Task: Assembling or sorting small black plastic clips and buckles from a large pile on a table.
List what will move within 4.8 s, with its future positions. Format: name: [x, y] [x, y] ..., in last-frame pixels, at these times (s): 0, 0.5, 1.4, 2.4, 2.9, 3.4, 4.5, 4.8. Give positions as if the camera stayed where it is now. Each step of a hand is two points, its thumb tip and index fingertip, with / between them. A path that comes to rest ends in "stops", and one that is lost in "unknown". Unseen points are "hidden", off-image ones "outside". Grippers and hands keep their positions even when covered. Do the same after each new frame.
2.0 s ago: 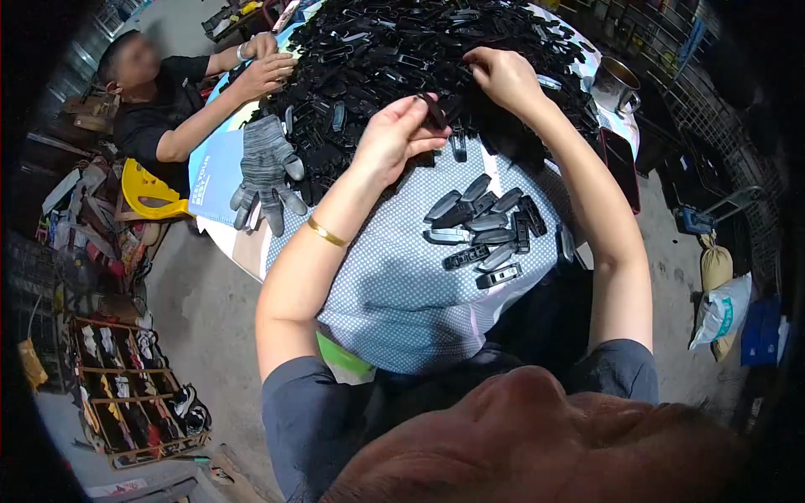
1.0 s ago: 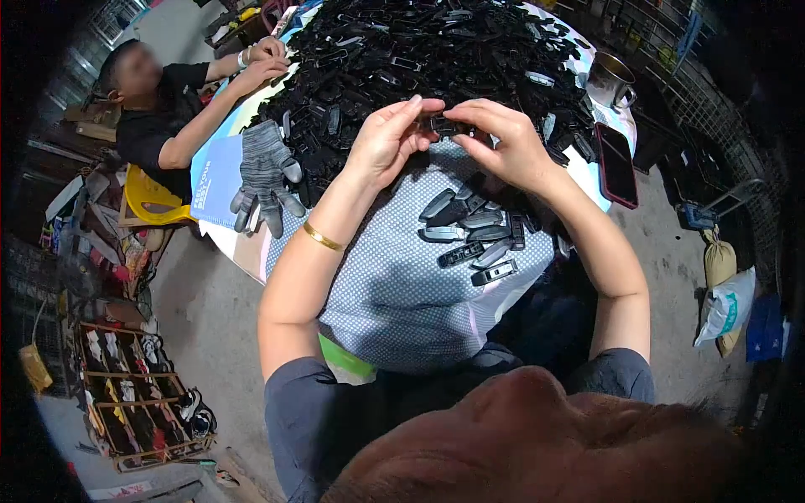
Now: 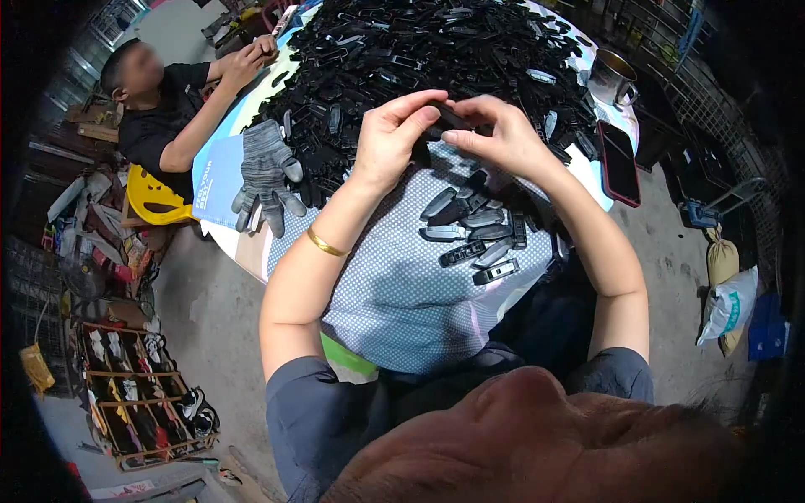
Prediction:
black plastic clip cover: [447, 117] [450, 176] hidden hidden hidden hidden hidden hidden
black plastic clip base: [458, 122] [450, 181] hidden hidden hidden hidden hidden hidden
black plastic clip base: hidden hidden [456, 83] [458, 125] [457, 133] hidden hidden hidden
left hand: [431, 109]/[442, 93] [459, 160]/[462, 138] [417, 144]/[424, 132] [448, 133]/[446, 111] [441, 120]/[454, 109] [458, 165]/[465, 151] [446, 132]/[445, 117] [438, 125]/[440, 105]
right hand: [446, 133]/[451, 107] [472, 122]/[460, 111] [459, 86]/[453, 77] [463, 129]/[458, 117] [449, 149]/[459, 149] [482, 29]/[465, 20] [459, 130]/[445, 110] [474, 126]/[455, 99]

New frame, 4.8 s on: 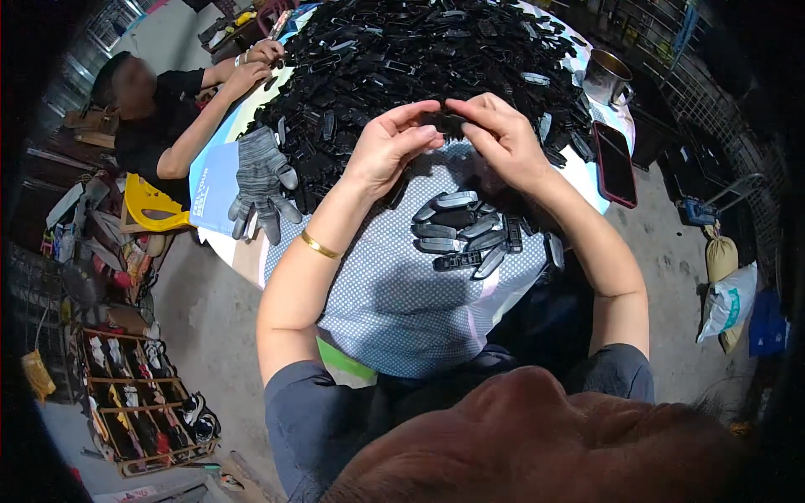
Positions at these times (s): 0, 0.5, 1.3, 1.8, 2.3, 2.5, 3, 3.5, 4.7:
black plastic clip cover: [433, 122] [442, 123] [451, 140] hidden hidden hidden hidden hidden hidden
black plastic clip base: [454, 123] [459, 128] [460, 147] hidden hidden hidden hidden hidden hidden
black plastic clip base: hidden hidden hidden hidden [483, 99] [480, 115] [462, 115] [453, 131] hidden
left hand: [432, 130]/[435, 109] [437, 133]/[436, 112] [439, 131]/[452, 119] [436, 155]/[440, 138] [437, 135]/[439, 124] [431, 123]/[446, 122] [440, 131]/[441, 113] [441, 135]/[436, 114] [454, 174]/[455, 154]
right hand: [469, 130]/[449, 103] [462, 141]/[451, 113] [445, 160]/[450, 153] [476, 60]/[462, 54] [486, 98]/[475, 86] [478, 130]/[461, 104] [462, 126]/[458, 99] [458, 141]/[447, 113] [479, 153]/[491, 136]

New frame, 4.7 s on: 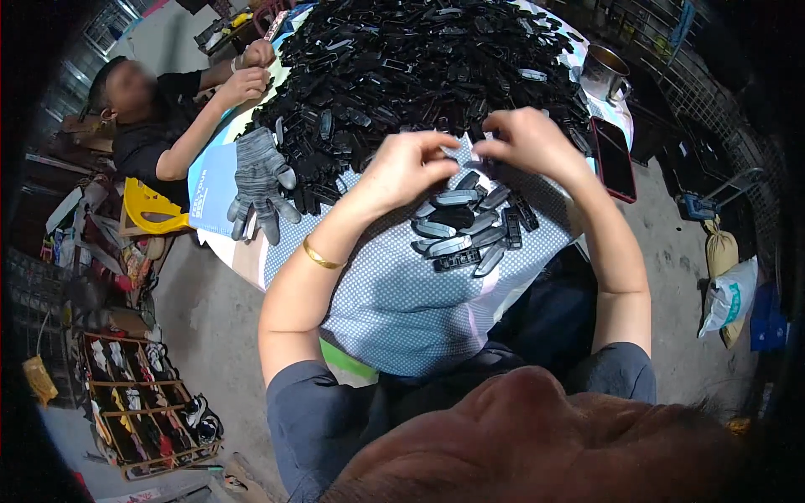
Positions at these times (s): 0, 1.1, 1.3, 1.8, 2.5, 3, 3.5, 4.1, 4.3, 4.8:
black plastic clip cover: hidden [423, 116] [439, 121] [442, 123] hidden hidden hidden hidden hidden hidden
black plastic clip cover: hidden hidden hidden hidden hidden [400, 150] [438, 131] [438, 120] [439, 121] [442, 128]
black plastic clip base: hidden hidden hidden hidden hidden hidden [482, 117] [456, 121] [453, 125] [452, 135]
left hand: [453, 171]/[454, 151] [427, 120]/[423, 101] [438, 130]/[435, 102] [432, 122]/[434, 101] [461, 180]/[468, 159] [395, 160]/[396, 137] [442, 145]/[436, 129] [435, 131]/[433, 108] [438, 132]/[435, 109] [431, 124]/[442, 109]
right hand: [477, 150]/[490, 132] [454, 134]/[444, 133] [459, 123]/[448, 125] [445, 142]/[446, 132] [481, 124]/[470, 112] [454, 94]/[440, 78] [485, 101]/[467, 95] [458, 134]/[451, 108] [457, 139]/[448, 111] [439, 152]/[448, 143]

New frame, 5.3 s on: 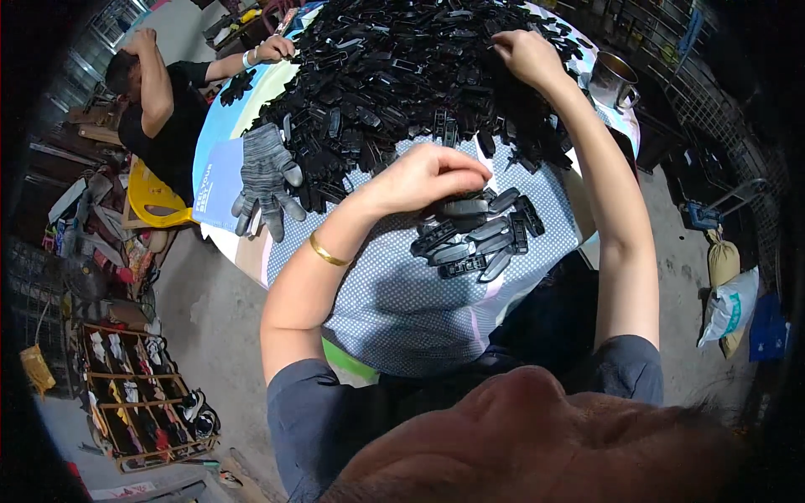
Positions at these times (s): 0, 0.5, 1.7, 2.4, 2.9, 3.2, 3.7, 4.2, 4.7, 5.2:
black plastic clip cover: hidden [455, 138] [444, 116] [446, 125] [462, 141] [434, 128] hidden hidden hidden hidden
black plastic clip base: hidden [480, 68] [460, 131] [459, 132] [469, 148] [435, 135] hidden hidden hidden hidden
black plastic clip cover: hidden hidden hidden hidden hidden hidden hidden [428, 126] [441, 131] [447, 129]
black plastic clip base: hidden hidden hidden hidden hidden hidden hidden hidden [501, 39] [463, 125]
left hand: [469, 180]/[480, 168] [454, 147]/[457, 130] [443, 130]/[437, 102] [434, 119]/[440, 103] [450, 135]/[461, 121] [427, 115]/[433, 99] [463, 190]/[459, 173] [426, 119]/[434, 118] [431, 125]/[436, 111] [440, 128]/[440, 110]
right hand: [494, 49]/[491, 40] [482, 62]/[473, 50] [465, 128]/[450, 122] [448, 144]/[451, 122] [454, 161]/[460, 145] [489, 103]/[476, 99] [486, 147]/[486, 131] [504, 49]/[518, 51] [493, 44]/[490, 32] [469, 143]/[461, 114]

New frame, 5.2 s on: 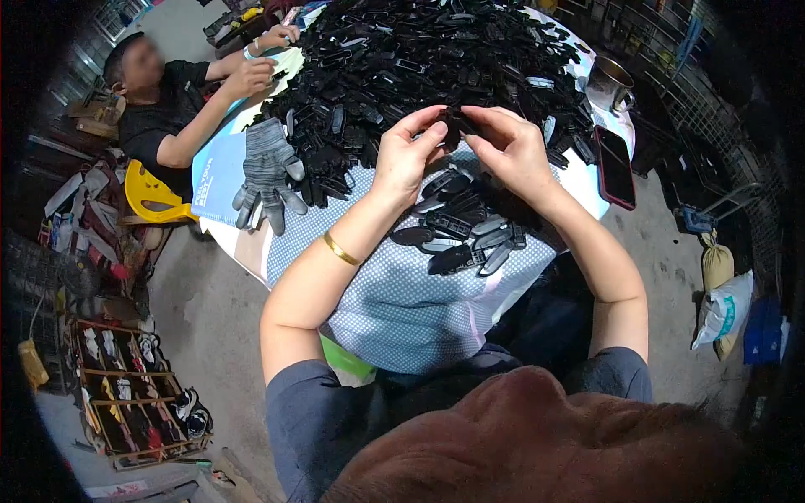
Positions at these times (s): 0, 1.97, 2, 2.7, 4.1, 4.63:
black plastic clip base: hidden [465, 108] [460, 114] [453, 124] hidden hidden
black plastic clip cover: hidden hidden hidden hidden [448, 160] [466, 151]
left hand: [442, 125]/[442, 108] [433, 138]/[432, 124] [432, 130]/[434, 118] [440, 130]/[436, 108] [445, 170]/[447, 153] [465, 168]/[462, 151]
right hand: [470, 141]/[463, 113] [473, 94]/[467, 83] [471, 107]/[463, 92] [452, 137]/[452, 115] [495, 205]/[477, 183] [570, 81]/[577, 81]

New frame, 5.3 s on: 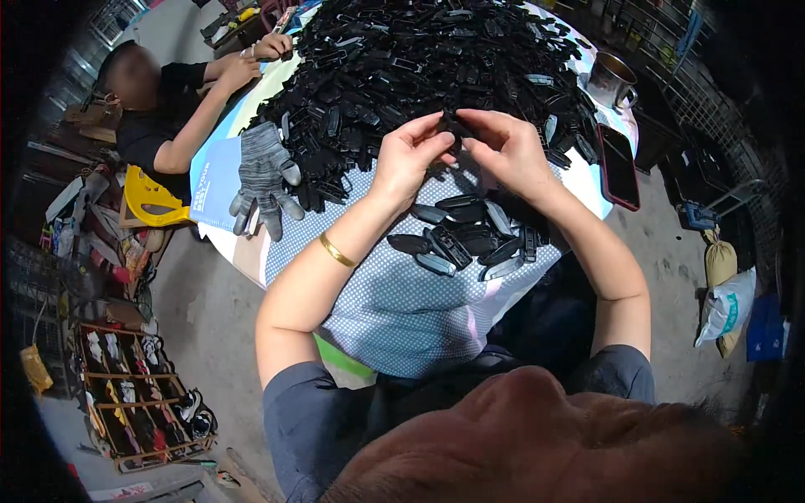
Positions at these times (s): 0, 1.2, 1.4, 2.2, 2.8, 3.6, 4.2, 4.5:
large heap of black clip parts: [423, 65] [423, 65] [423, 65] [423, 65] [423, 65] [414, 87] [434, 76] [442, 74]
small bunch of assembled clips: [468, 235] [468, 235] [468, 235] [534, 271] hidden hidden hidden hidden
black plastic clip base: [462, 130] [462, 141] [464, 147] hidden hidden hidden hidden hidden
left hand: [449, 138]/[445, 115] [442, 133]/[452, 115] [443, 136]/[453, 121] [524, 281]/[517, 211] [487, 85]/[477, 59] outside [434, 10]/[424, 16] [478, 74]/[451, 38]
right hand: [466, 142]/[457, 114] [446, 158]/[448, 153] [446, 162]/[451, 156] [531, 229]/[516, 212] [545, 45]/[529, 49] outside [445, 3]/outside [461, 38]/[458, 23]

